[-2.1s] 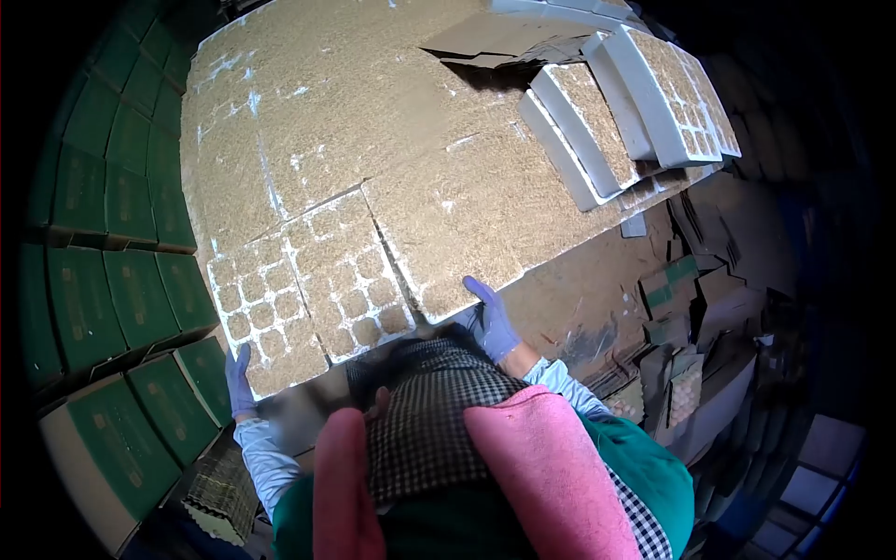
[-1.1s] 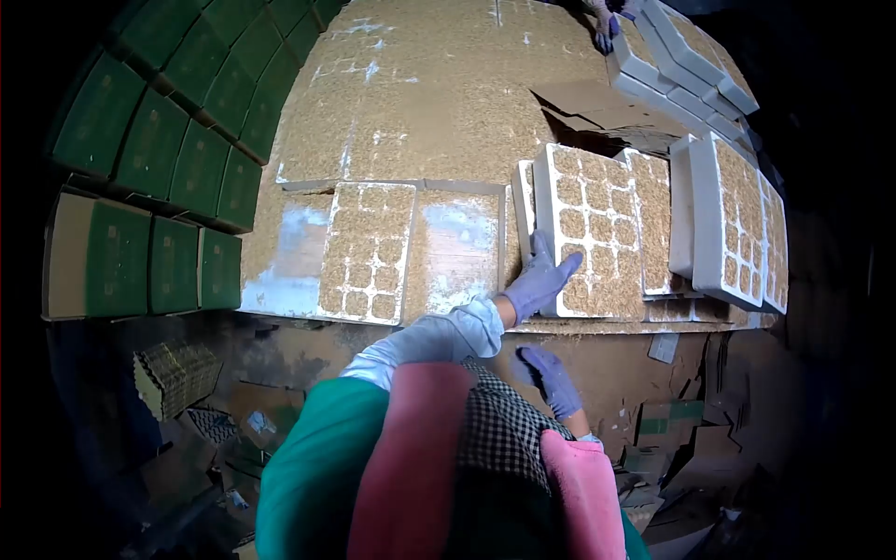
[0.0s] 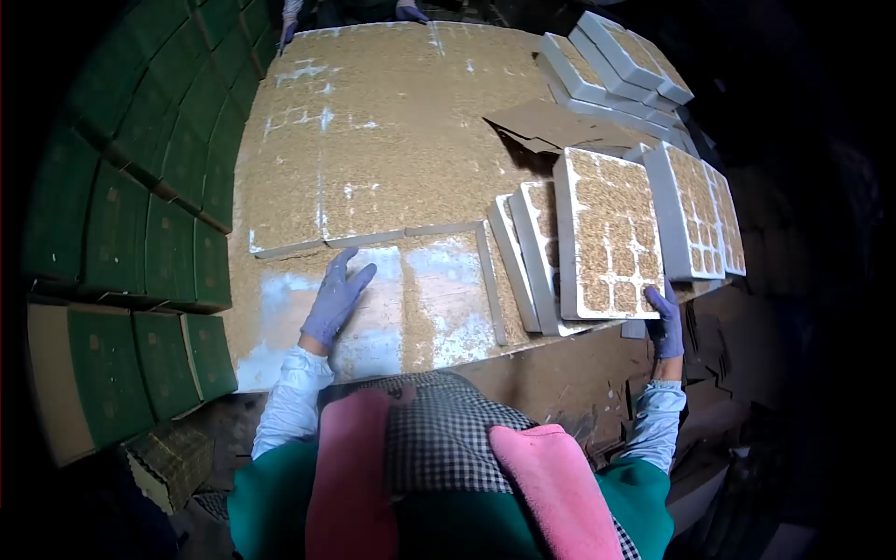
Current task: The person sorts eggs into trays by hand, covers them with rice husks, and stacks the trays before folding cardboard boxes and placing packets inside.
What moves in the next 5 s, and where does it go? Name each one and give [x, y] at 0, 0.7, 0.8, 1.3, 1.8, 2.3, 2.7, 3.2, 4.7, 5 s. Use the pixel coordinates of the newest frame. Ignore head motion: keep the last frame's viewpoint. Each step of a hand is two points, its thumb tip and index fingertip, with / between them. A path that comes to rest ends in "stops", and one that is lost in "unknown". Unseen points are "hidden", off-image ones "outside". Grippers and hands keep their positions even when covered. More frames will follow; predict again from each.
white foam tray with rice husks: [613, 234] [587, 224] stops
white foam tray with rice husks: [287, 207] [284, 199] [289, 197] [256, 213] [430, 152] [682, 219] [666, 204] stops
white foam tray with rice husks: [363, 195] [360, 181] [361, 186] [360, 185] [602, 197] [607, 188] stops
white foam tray with rice husks: [441, 185] [441, 185] [441, 185] [441, 185] [441, 185] [441, 185] [441, 185] [441, 160] [723, 198] [723, 198]
left hand: [370, 271]/[353, 250] [260, 218]/[261, 223] [261, 219]/[258, 218] [226, 250]/[228, 236] [349, 179]/[361, 166] [676, 220]/[633, 183] [445, 190]/[413, 188] [413, 177]/[399, 177] [286, 333]/[247, 340] [281, 315]/[247, 310]
right hand: [647, 291]/[646, 271] [379, 221]/[379, 236] [376, 217]/[378, 234] [356, 244]/[365, 225] [607, 304]/[628, 270] [676, 337]/[656, 338] [475, 278]/[461, 282] [444, 191]/[438, 207] [739, 291]/[748, 272] [467, 344]/[456, 330]

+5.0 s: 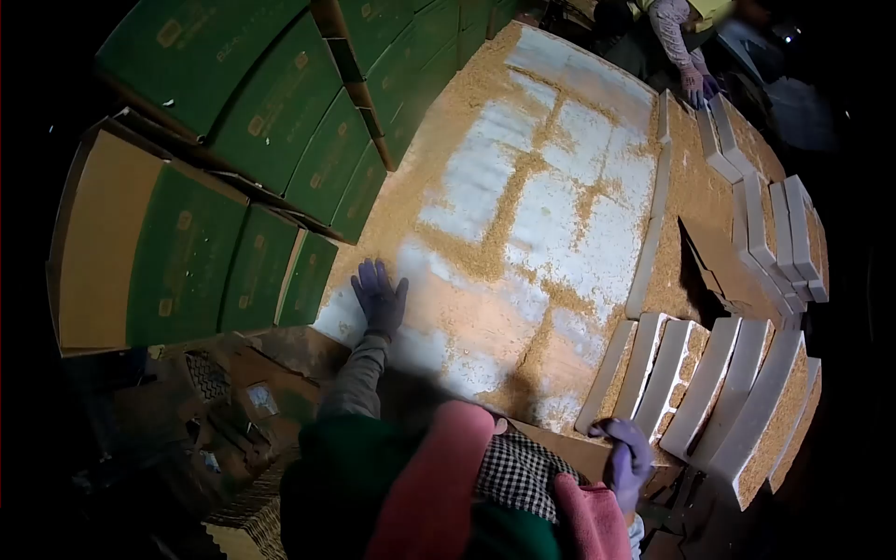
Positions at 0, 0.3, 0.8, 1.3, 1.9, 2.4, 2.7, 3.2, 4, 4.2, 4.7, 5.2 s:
small open cardboard box of packets: [260, 399] [260, 399] [260, 399] [260, 399] [260, 399] [260, 399] [260, 399] [270, 418] [267, 428] [260, 440] [274, 446] [223, 441]
bundle of flattened brown and green cartons: [283, 392] [283, 392] [283, 392] [283, 392] [283, 392] [283, 392] [283, 392] [273, 386] [262, 390] [258, 383] [271, 357] [253, 388]
left hand: [401, 284]/[371, 260] [428, 203]/[407, 180] [455, 143]/[438, 129] [479, 234]/[467, 213] [328, 485]/[321, 478] [282, 464]/[283, 460] [281, 421]/[284, 423] [279, 436]/[281, 434] [274, 447]/[274, 445] [268, 461]/[273, 461] [279, 473]/[286, 476] [244, 465]/[248, 462]
right hand: [609, 459]/[607, 443] [430, 371]/[421, 347] [509, 325]/[517, 302] [512, 331]/[515, 316] [497, 339]/[506, 318] [320, 422]/[328, 410] [291, 392]/[296, 383] [299, 395]/[298, 376] [273, 399]/[279, 385] [264, 387]/[272, 372] [286, 377]/[283, 353] [270, 408]/[276, 378]

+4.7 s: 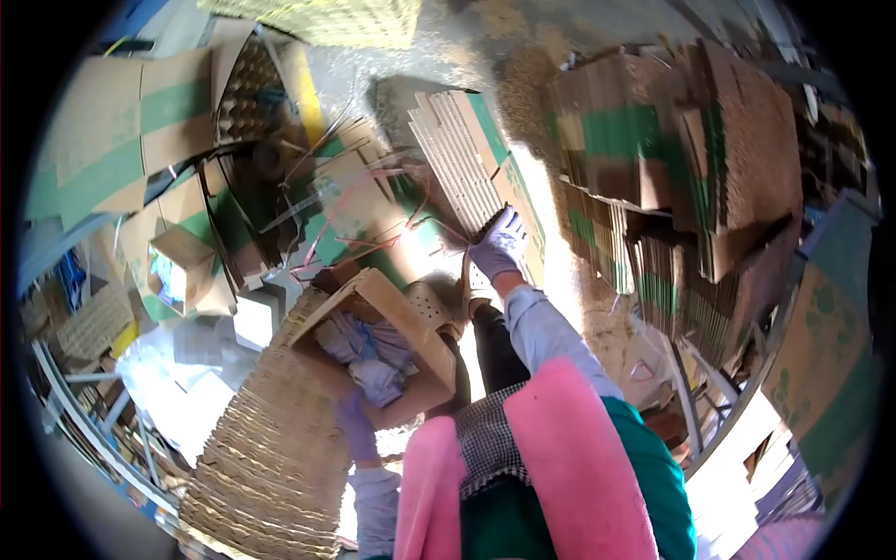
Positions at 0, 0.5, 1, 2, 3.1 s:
small open cardboard box of packets: [372, 347] [302, 354] [552, 431] [735, 521] [794, 441]
bundle of flattened brown and green cartons: [479, 182] [595, 347] outside [738, 509] [739, 467]
left hand: [348, 394]/[348, 392] [304, 391]/[315, 386] [441, 420]/[436, 402] [745, 520]/[751, 508] [751, 450]/[777, 419]
right hand: [484, 240]/[521, 206] [626, 430]/[655, 374] outside [705, 544]/[704, 514] [758, 476]/[761, 464]

